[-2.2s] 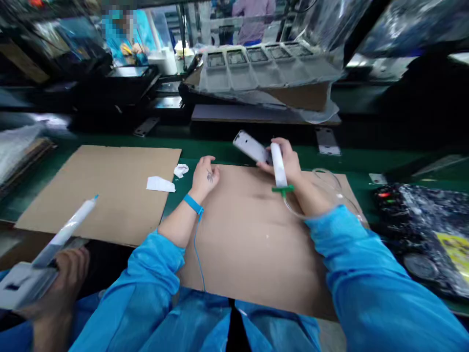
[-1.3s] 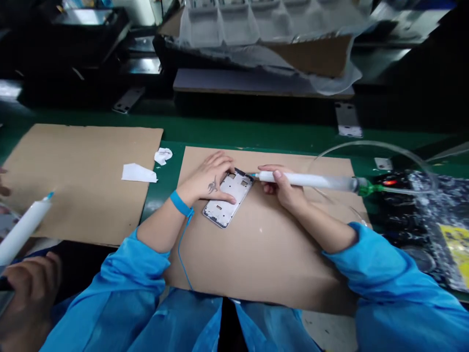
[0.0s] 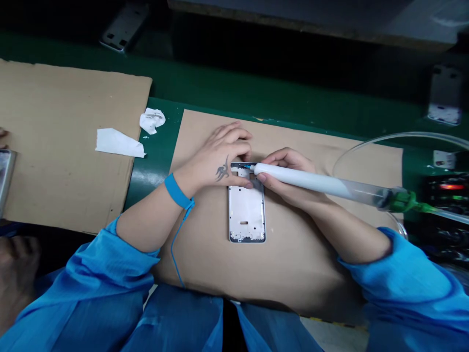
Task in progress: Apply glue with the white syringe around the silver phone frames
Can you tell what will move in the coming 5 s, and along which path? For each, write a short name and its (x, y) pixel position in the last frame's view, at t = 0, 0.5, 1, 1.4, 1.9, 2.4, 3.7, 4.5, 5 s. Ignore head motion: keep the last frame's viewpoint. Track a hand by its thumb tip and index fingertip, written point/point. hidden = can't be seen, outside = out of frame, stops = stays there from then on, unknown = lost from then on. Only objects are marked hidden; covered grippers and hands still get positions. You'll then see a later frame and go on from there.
white glue syringe: (326, 186) (324, 186) (323, 187) (323, 185) (323, 186) (327, 182) (334, 181) stops

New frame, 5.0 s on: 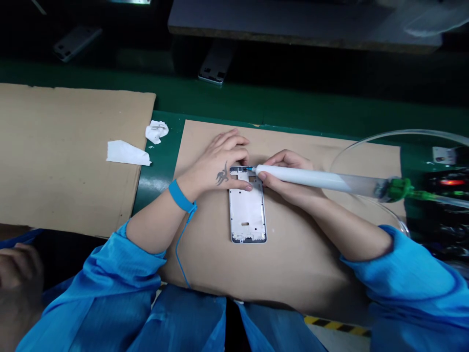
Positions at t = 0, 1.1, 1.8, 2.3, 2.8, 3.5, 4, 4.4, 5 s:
white glue syringe: (326, 181) (327, 181) (330, 182) (345, 183) (337, 165) (284, 130) (282, 101) (285, 97) (299, 184)
silver phone frame: (247, 205) (247, 205) (247, 206) (244, 200) (302, 128) (405, 87) stops
silver phone frame: (218, 61) (218, 61) (218, 61) (218, 61) (218, 61) (218, 61) (218, 61) (316, 58) (259, 157)
left hand: (253, 196)/(242, 169) (254, 195)/(244, 169) (252, 194)/(244, 169) (252, 184)/(244, 147) (245, 167)/(235, 121) (242, 168)/(241, 140) (247, 178)/(226, 175) (243, 153)/(234, 159) (213, 115)/(210, 109)
right hand: (249, 173)/(267, 169) (252, 174)/(267, 169) (252, 175)/(268, 170) (291, 159)/(287, 154) (301, 143)/(305, 116) (270, 111)/(274, 91) (270, 93)/(299, 68) (288, 96)/(311, 70) (277, 170)/(288, 141)

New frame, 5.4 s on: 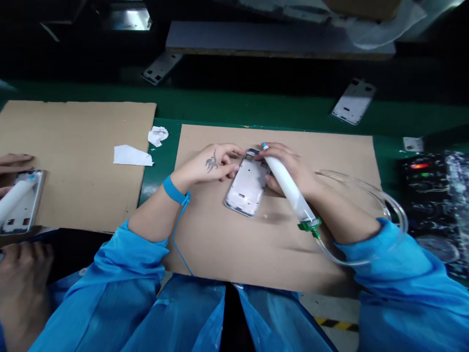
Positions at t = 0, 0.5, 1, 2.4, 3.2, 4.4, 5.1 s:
white glue syringe: (290, 191) (330, 160) (321, 161) (309, 166) (309, 165) (312, 161) (315, 160)
left hand: (244, 167)/(245, 156) (250, 188)/(243, 156) (247, 185)/(234, 164) stops
right hand: (262, 178)/(258, 157) (309, 139)/(276, 129) (257, 160)/(263, 156) (242, 167)/(256, 162) (243, 167)/(256, 163) (246, 167)/(260, 164) (249, 166)/(262, 164)

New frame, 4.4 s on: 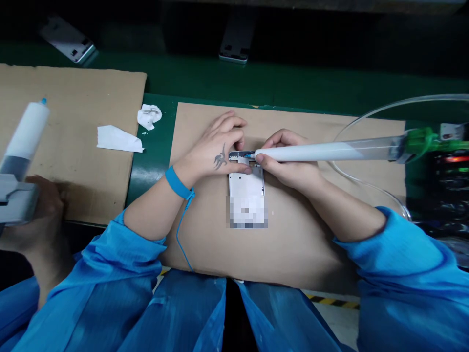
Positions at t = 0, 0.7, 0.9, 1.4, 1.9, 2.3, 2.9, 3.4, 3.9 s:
left hand: (249, 177)/(237, 153) (250, 177)/(237, 152) (249, 177)/(236, 153) (250, 178)/(237, 153) (252, 177)/(238, 153) (250, 175)/(238, 153) (253, 177)/(238, 154) (254, 165)/(240, 146) (215, 111)/(217, 116)
right hand: (250, 156)/(266, 153) (253, 156)/(268, 153) (252, 155)/(268, 152) (251, 152)/(270, 150) (250, 153)/(266, 150) (248, 153)/(267, 150) (250, 153)/(270, 150) (264, 147)/(267, 140) unknown

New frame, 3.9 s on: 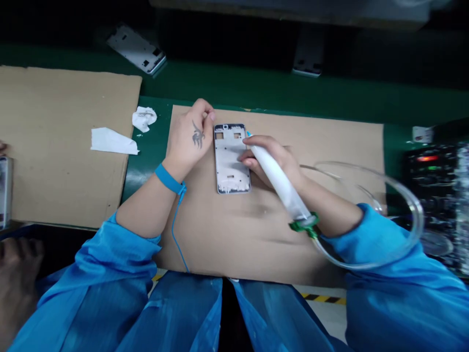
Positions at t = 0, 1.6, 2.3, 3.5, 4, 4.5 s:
white glue syringe: hidden (313, 193) (284, 170) (305, 159) (302, 161) (307, 159)
silver phone frame: (309, 51) (259, 169) (208, 205) (241, 188) stops
left hand: (208, 115)/(210, 120) (216, 130)/(220, 124) (218, 174)/(216, 154) (246, 179)/(232, 154) stops

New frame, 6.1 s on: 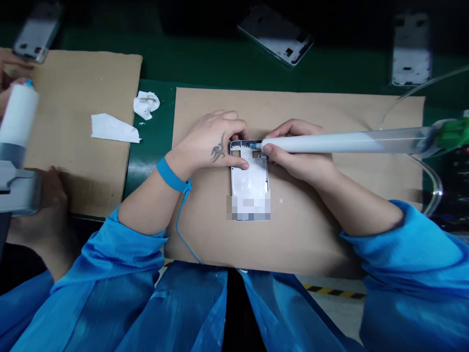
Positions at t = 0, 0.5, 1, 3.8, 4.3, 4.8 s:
white glue syringe: (346, 143) (347, 143) (346, 142) (436, 70) (358, 64) (397, 91)
silver phone frame: (249, 180) (249, 181) (249, 179) (237, 158) (252, 164) (262, 84)
left hand: (252, 173)/(243, 145) (252, 173)/(243, 145) (255, 170)/(244, 143) (226, 125)/(236, 95) (241, 166)/(235, 125) (243, 152)/(241, 122)
right hand: (254, 148)/(268, 144) (255, 147)/(269, 143) (254, 145)/(269, 141) (396, 67)/(433, 62) (326, 73)/(392, 54) (367, 90)/(440, 75)

